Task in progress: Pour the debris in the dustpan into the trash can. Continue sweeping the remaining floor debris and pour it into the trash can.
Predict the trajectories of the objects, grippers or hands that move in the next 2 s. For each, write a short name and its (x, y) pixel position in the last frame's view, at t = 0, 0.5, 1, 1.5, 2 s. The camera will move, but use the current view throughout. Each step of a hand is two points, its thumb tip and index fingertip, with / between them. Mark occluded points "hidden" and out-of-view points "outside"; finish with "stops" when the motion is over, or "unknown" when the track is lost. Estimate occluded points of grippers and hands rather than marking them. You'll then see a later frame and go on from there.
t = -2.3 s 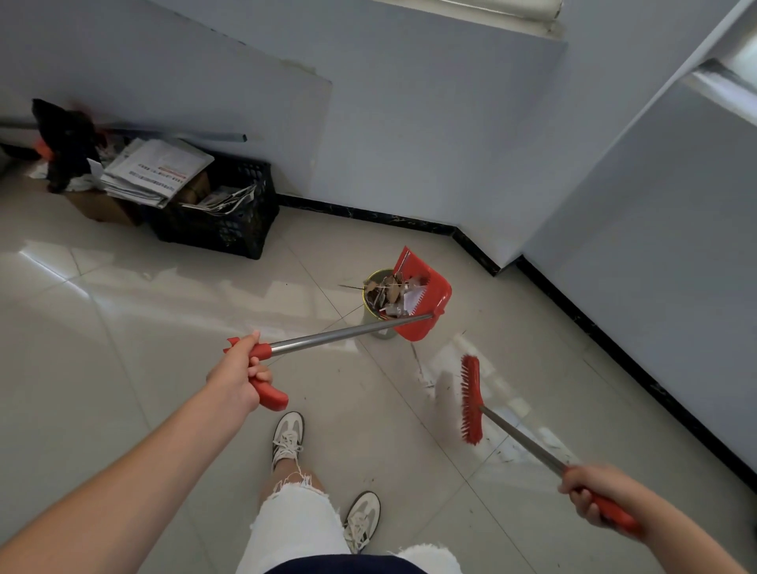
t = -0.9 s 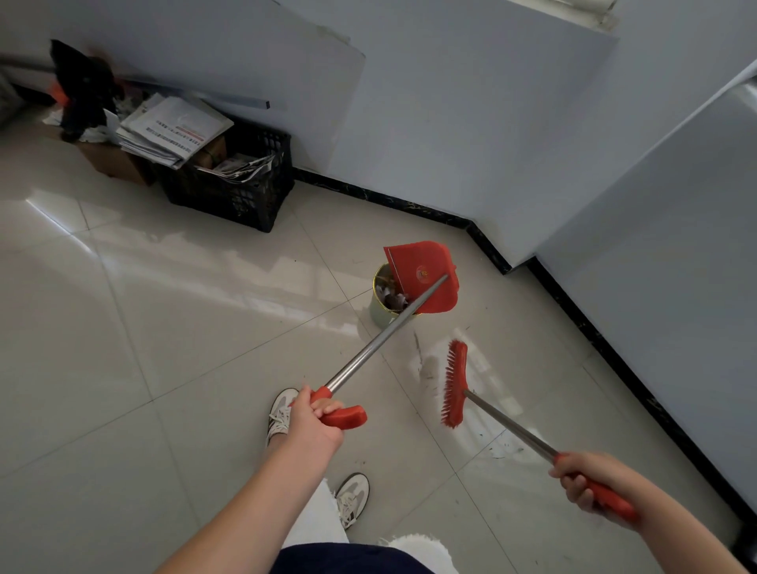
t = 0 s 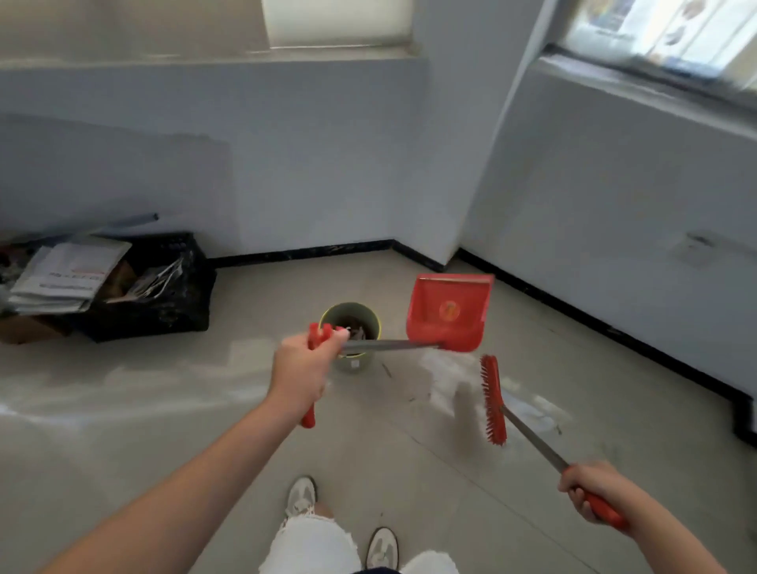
red long-handled dustpan: (447, 317) (440, 329) (494, 314) (497, 326) (448, 311)
red broom with metal handle: (493, 400) (535, 381) (640, 377) (601, 384) (483, 374)
left hand: (343, 331)/(336, 354) (427, 330)/(413, 332) (475, 322)/(463, 318) (466, 322)/(452, 320) (424, 316)/(420, 311)
right hand: (568, 502)/(569, 490) (586, 497)/(581, 484) (656, 467)/(654, 461) (584, 468)/(581, 470) (526, 488)/(508, 466)

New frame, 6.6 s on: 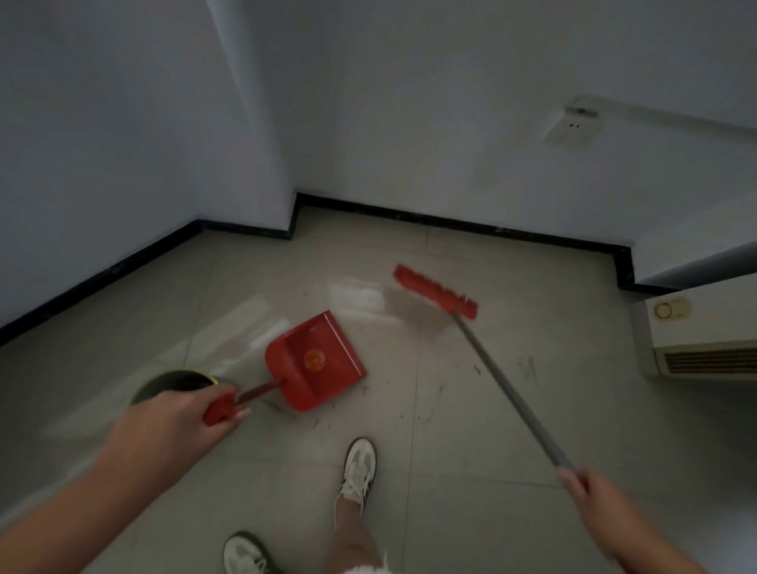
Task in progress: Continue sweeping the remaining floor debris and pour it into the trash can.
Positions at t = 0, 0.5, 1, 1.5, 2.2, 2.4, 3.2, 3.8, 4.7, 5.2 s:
red long-handled dustpan: (312, 362) (278, 421) outside outside outside outside outside outside outside outside
red broom with metal handle: (438, 293) (428, 301) (309, 536) (404, 572) outside outside (229, 486) outside outside outside
left hand: (243, 427)/(233, 410) (165, 484)/(166, 457) outside outside outside outside outside outside unknown
right hand: (549, 446)/(563, 471) (462, 436)/(463, 464) outside outside outside outside outside outside outside outside

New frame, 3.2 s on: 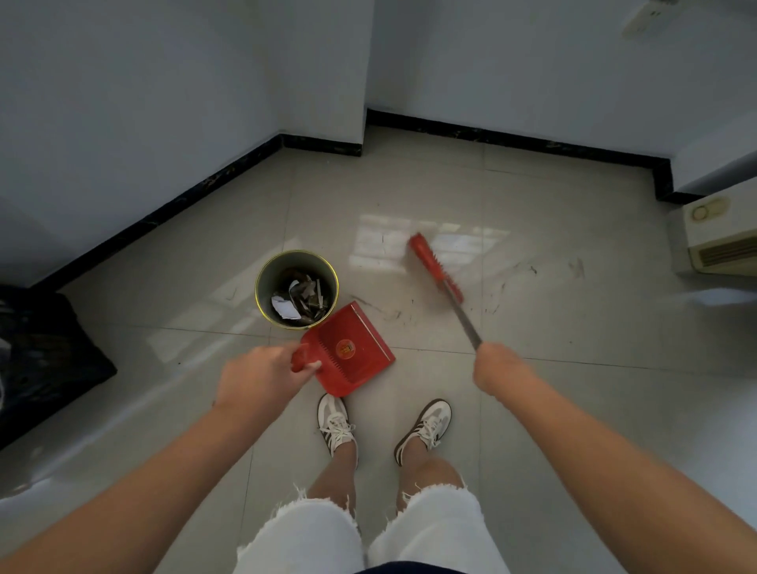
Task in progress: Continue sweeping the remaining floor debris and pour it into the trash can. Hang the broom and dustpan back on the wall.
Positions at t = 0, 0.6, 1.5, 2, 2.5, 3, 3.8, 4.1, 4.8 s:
red long-handled dustpan: (344, 350) (334, 376) (527, 450) (438, 385) (360, 367) (325, 382) (472, 532) (483, 499) (491, 433)
red broom with metal handle: (436, 269) (359, 370) (561, 378) (481, 395) (460, 362) (462, 399) (488, 360) (527, 347) (468, 394)
left hand: (319, 360)/(304, 357) (331, 359)/(310, 365) outside outside outside outside outside (487, 463)/(442, 433) (500, 424)/(484, 396)
right hand: (488, 365)/(487, 360) (569, 442)/(534, 426) (693, 413)/(712, 414) (656, 390)/(674, 388) (622, 355)/(627, 352) (621, 366)/(625, 362) (659, 365)/(674, 363) (667, 371)/(682, 371) (554, 444)/(564, 450)

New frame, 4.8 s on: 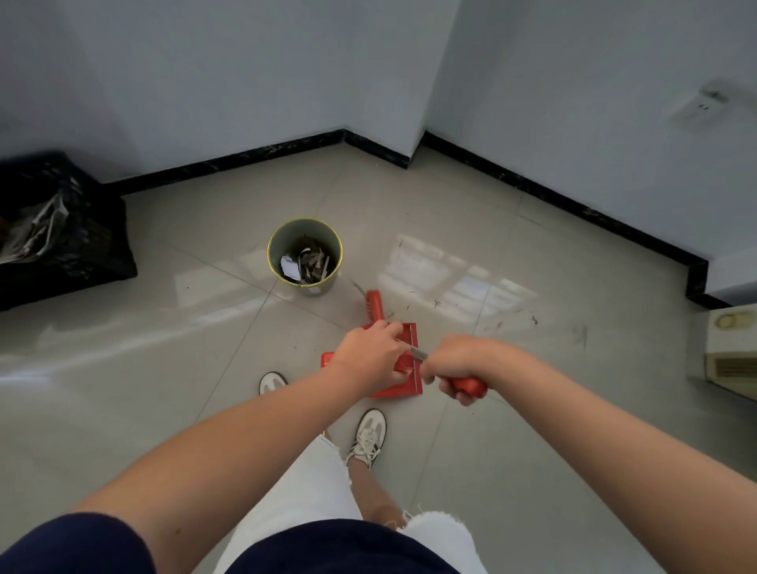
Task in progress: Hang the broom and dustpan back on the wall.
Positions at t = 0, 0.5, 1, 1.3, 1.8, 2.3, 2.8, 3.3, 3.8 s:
red long-handled dustpan: (400, 379) (391, 329) (402, 384) (457, 367) (506, 131) outside outside outside outside
red broom with metal handle: (376, 310) (364, 316) (420, 353) (464, 306) (503, 26) outside outside outside outside
left hand: (408, 371)/(407, 349) (407, 376)/(418, 353) (400, 351)/(410, 337) (493, 255)/(504, 235) outside outside outside outside outside
right hand: (435, 379)/(437, 378) (427, 375)/(417, 384) (439, 355)/(405, 342) (502, 240)/(516, 204) outside outside outside outside outside

